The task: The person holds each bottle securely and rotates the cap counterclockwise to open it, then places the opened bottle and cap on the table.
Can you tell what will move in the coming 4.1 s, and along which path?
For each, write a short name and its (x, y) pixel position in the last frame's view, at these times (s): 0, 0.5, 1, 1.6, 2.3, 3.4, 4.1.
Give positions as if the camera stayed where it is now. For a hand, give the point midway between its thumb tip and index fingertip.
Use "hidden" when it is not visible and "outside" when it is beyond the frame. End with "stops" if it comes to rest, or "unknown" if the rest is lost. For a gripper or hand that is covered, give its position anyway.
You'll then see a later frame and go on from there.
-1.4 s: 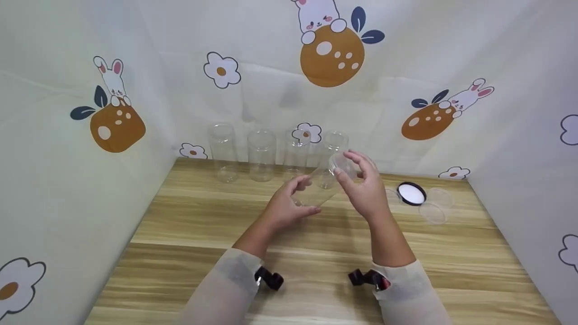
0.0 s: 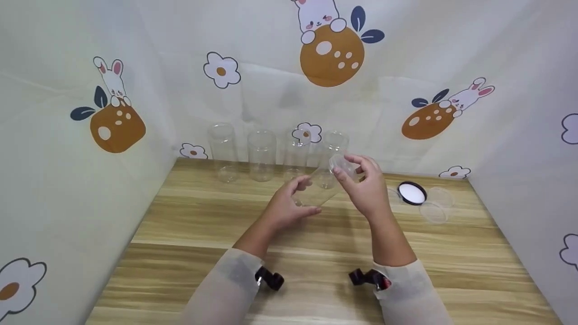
clear plastic screw cap: (343, 166) (341, 164) (343, 164) (343, 166) (343, 164) (349, 163) (382, 170)
right hand: (335, 165) (336, 167) (339, 161) (335, 166) (337, 162) (340, 162) (374, 166)

